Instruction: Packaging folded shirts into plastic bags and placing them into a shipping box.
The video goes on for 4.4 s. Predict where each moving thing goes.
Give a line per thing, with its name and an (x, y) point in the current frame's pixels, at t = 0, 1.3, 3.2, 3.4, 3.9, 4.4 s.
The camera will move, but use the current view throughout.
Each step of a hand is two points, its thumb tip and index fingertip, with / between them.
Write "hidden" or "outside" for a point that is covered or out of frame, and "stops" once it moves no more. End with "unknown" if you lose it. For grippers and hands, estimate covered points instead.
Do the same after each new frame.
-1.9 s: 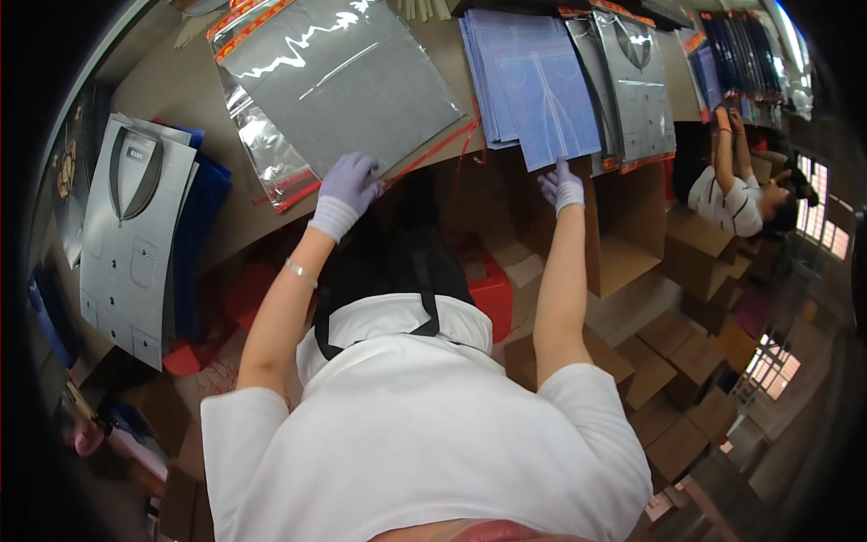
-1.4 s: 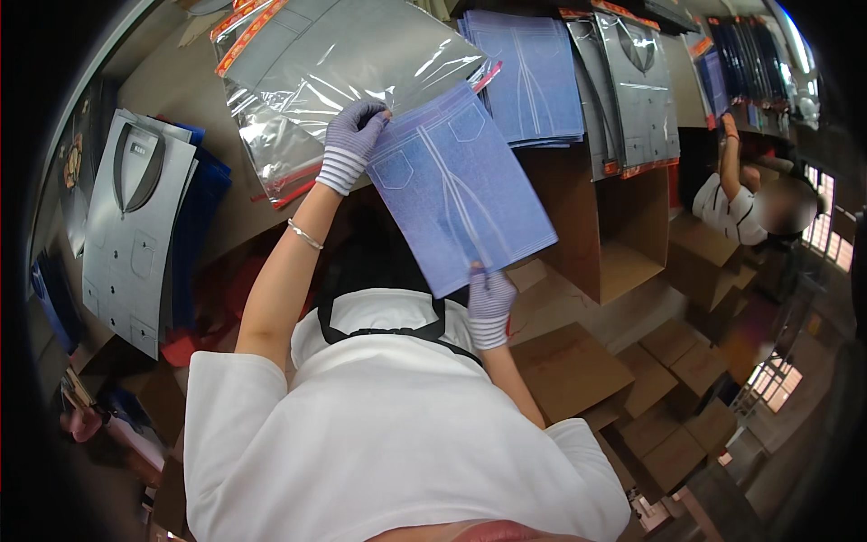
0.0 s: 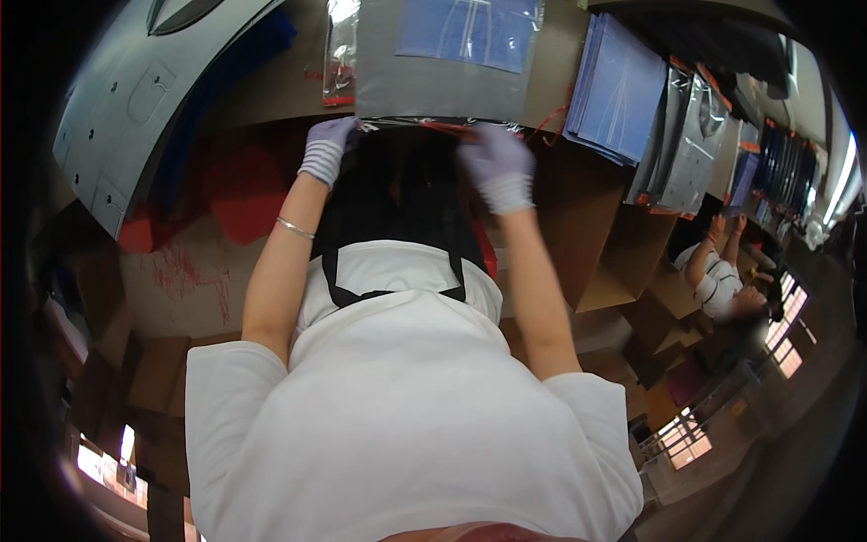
grey shirt in clear plastic bag: (444, 54) (523, 21) (706, 156) stops
blue paper trousers: (465, 24) (536, 6) (707, 161) stops
grey folded paper shirt: (142, 88) (142, 88) (391, 5) (608, 85) (594, 136) (504, 148)
clear plastic bag with orange header: hidden hidden (548, 27) (548, 27) (445, 10) (448, 12)
left hand: (355, 119)/(358, 126) (331, 85)/(351, 78) unknown
right hand: (485, 149)/(491, 141) (575, 70)/(589, 68) (480, 92)/(510, 51) (596, 160)/(616, 145) (573, 237)/(581, 231) (526, 277)/(530, 264)

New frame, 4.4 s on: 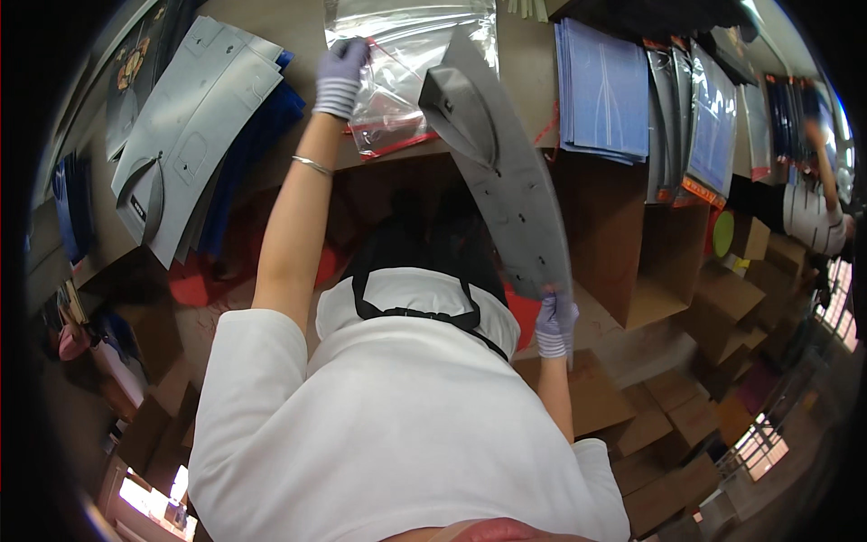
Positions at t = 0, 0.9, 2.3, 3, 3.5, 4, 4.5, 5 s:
grey folded paper shirt: (501, 169) (495, 196) (468, 158) (460, 143) (457, 136) (457, 128) (440, 75) (422, 81)
clear plastic bag with orange header: (413, 61) (402, 62) (409, 54) (430, 53) (447, 92) (454, 121) (441, 70) (441, 72)
blue paper trousers: (604, 92) (604, 92) (604, 92) (604, 92) (604, 92) (604, 92) (604, 92) (618, 107)
left hand: (364, 43)/(368, 48) (382, 131)/(369, 127) (367, 113)/(372, 118) (371, 96)/(369, 97) (384, 163)/(382, 160) (411, 256)/(414, 253) (427, 238)/(430, 235) (445, 139)/(445, 126)
right hand: (546, 287)/(548, 274) (559, 265)/(557, 249) (496, 246)/(499, 259) (529, 91)/(530, 86) (535, 138)/(535, 136) (532, 180)/(532, 169) (491, 172)/(483, 166) (648, 151)/(656, 152)

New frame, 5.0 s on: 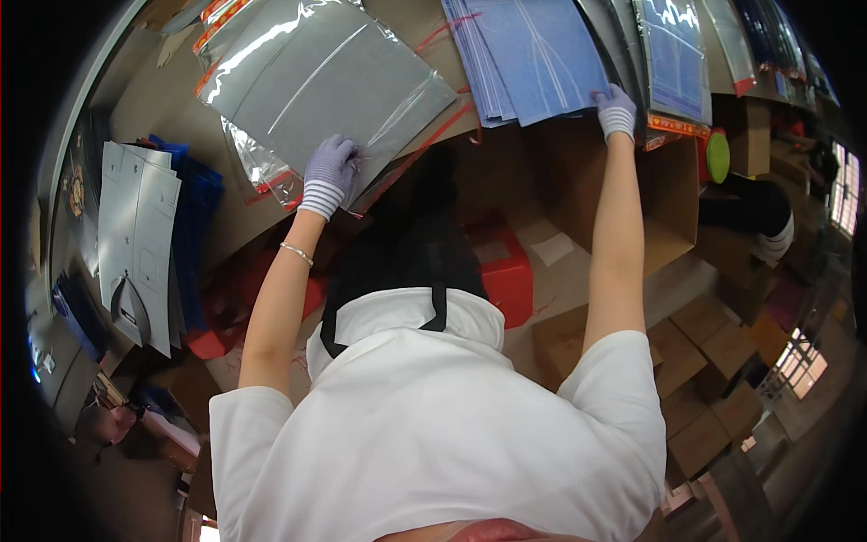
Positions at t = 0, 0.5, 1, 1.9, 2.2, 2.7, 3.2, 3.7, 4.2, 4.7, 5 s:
grey folded paper shirt: (332, 98) (322, 90) (314, 93) (320, 120) (325, 120) (331, 117) (314, 143) (321, 145) (298, 137) (285, 117) (279, 110)
clear plastic bag with orange header: (329, 95) (322, 90) (312, 94) (322, 121) (326, 121) (330, 121) (315, 145) (321, 145) (298, 137) (287, 117) (274, 108)
blue paper trousers: (545, 51) (546, 158) (456, 211) (305, 97) (313, 98) (327, 98) (309, 110) (311, 108) (299, 109) (292, 93) (276, 87)
left hand: (356, 162)/(351, 149) (366, 131)/(363, 127) (349, 128)/(346, 124) (301, 228)/(320, 227) (307, 218)/(318, 216) (339, 199)/(359, 209) (293, 233)/(314, 233) (294, 237)/(303, 236) (280, 236)/(303, 222) (216, 231)/(240, 194) (222, 228)/(246, 192)
right hand: (593, 91)/(605, 89) (626, 237)/(627, 224) (541, 279)/(538, 264) (336, 224)/(328, 214) (316, 231)/(311, 222) (350, 231)/(353, 221) (361, 216)/(355, 203) (326, 249)/(326, 237) (456, 249)/(451, 238) (400, 89)/(393, 88) (305, 92)/(323, 76)

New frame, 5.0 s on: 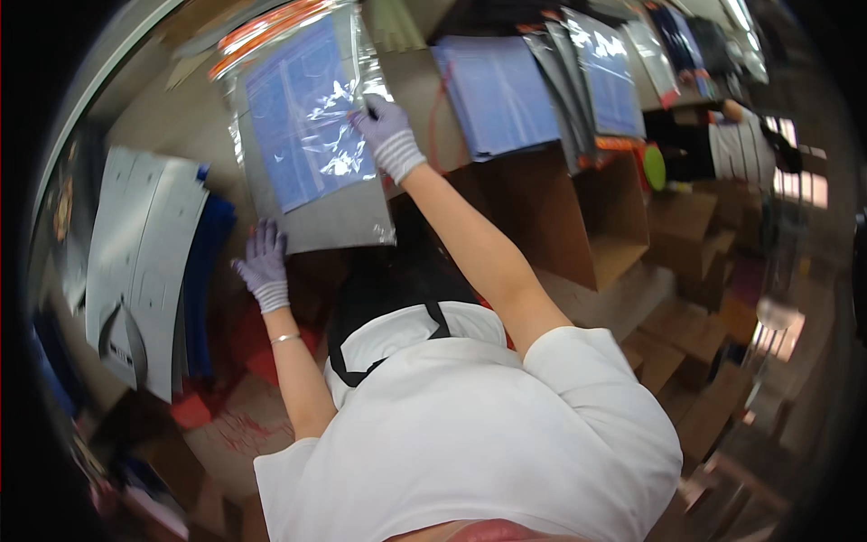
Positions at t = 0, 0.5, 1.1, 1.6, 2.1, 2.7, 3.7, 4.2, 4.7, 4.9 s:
grey folded paper shirt: (314, 135) (649, 61) (609, 82) stops
clear plastic bag with orange header: (312, 131) (648, 61) (608, 79) stops
grey folded paper shirt: (142, 264) (142, 264) (135, 264) (231, 216) (530, 162) (492, 224) (423, 229) (420, 237) (395, 213) (378, 211)
clear plastic bag with orange header: hidden (326, 103) (326, 103) (326, 103) (312, 132) (307, 132) (305, 136) (305, 151) (312, 141) (310, 134)
left hand: (232, 252)/(259, 219) (232, 256)/(252, 233) (180, 245)/(168, 228) (325, 314)/(321, 305) (321, 180)/(322, 179) (326, 169)/(325, 171) (293, 195)/(278, 188) (267, 230)/(262, 225) (286, 222)/(295, 218) (284, 194)/(286, 201)
right hand: (350, 119)/(362, 108) (645, 95)/(651, 85) (534, 94)/(536, 77) (292, 197)/(295, 194) (569, 266)/(586, 250) (536, 316)/(547, 298) (496, 279)/(494, 260) (488, 290)/(486, 270) (439, 284)/(441, 276) (438, 292)/(441, 301)

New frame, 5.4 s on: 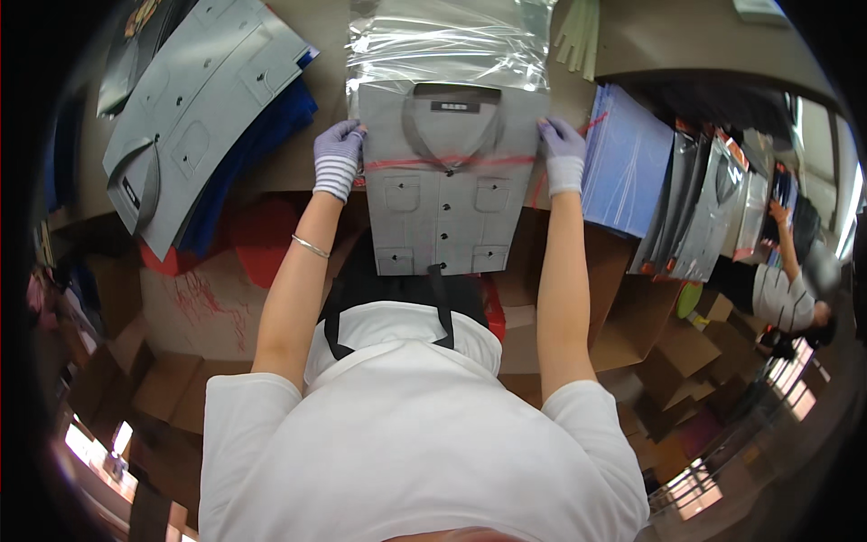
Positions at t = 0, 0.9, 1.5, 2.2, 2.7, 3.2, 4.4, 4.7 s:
grey folded paper shirt: (447, 179) (581, 202) (500, 125) (517, 143) (483, 144) (474, 138) (552, 120) (703, 295)
clear plastic bag with orange header: (450, 79) (583, 195) (505, 126) (521, 148) (485, 151) (476, 143) (557, 120) (701, 289)
blue paper trousers: (629, 160) (629, 160) (628, 172) (531, 231) (487, 125) (486, 129) (548, 126) (707, 305)
left hand: (366, 127)/(363, 127) (423, 281)/(428, 281) (480, 190)/(486, 175) (506, 179)/(507, 172) (401, 189)/(409, 202) (398, 196)/(403, 199) (353, 150)/(379, 140) (343, 156)/(366, 146)
right hand: (541, 122)/(545, 120) (582, 289)/(591, 264) (605, 206)/(585, 222) (512, 274)/(504, 275) (461, 230)/(463, 220) (418, 218)/(422, 211) (572, 162)/(588, 154) (760, 327)/(763, 315)

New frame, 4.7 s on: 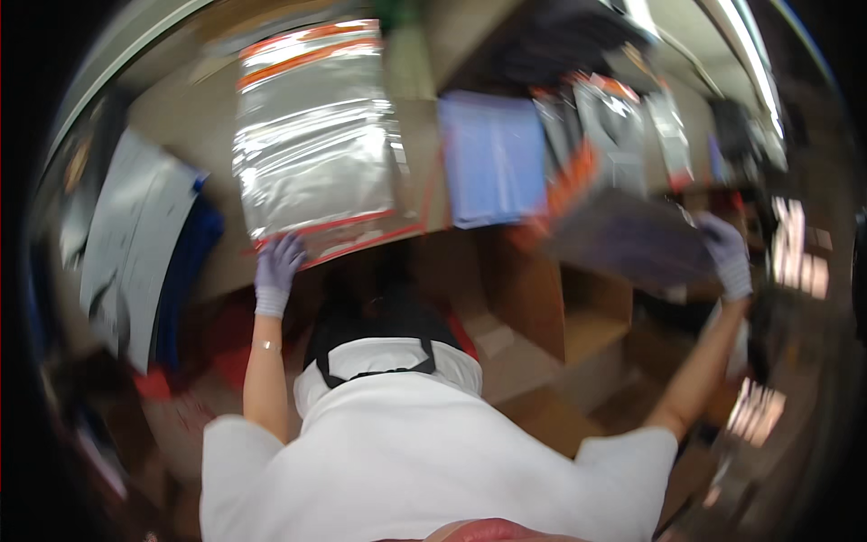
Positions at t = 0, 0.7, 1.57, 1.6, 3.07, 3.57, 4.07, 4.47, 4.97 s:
grey folded paper shirt: (630, 237) (625, 156) stops
clear plastic bag with orange header: (623, 233) (625, 159) stops
blue paper trousers: (634, 244) (631, 154) stops
grey folded paper shirt: (135, 244) (138, 242) (419, 168) (430, 166) (399, 286) (404, 301) (385, 256) (374, 235) (370, 224)
clear plastic bag with orange header: (314, 142) (314, 142) (321, 157) (330, 150) (304, 169) (307, 179) (318, 163) (333, 145) (342, 150)
left hand: (265, 246)/(281, 232) (187, 252)/(177, 237) (318, 161)/(315, 137) (323, 163)/(319, 140) (272, 229)/(266, 221) (273, 255)/(271, 248) (287, 216)/(292, 217) (298, 195)/(295, 196) (302, 207)/(296, 211)
right hand: (703, 235)/(700, 222) (492, 146)/(485, 149) (481, 242)/(481, 221) (480, 237)/(480, 216) (462, 343)/(466, 325) (458, 359)/(466, 340) (423, 321)/(419, 321) (439, 158)/(446, 153) (431, 159)/(433, 154)

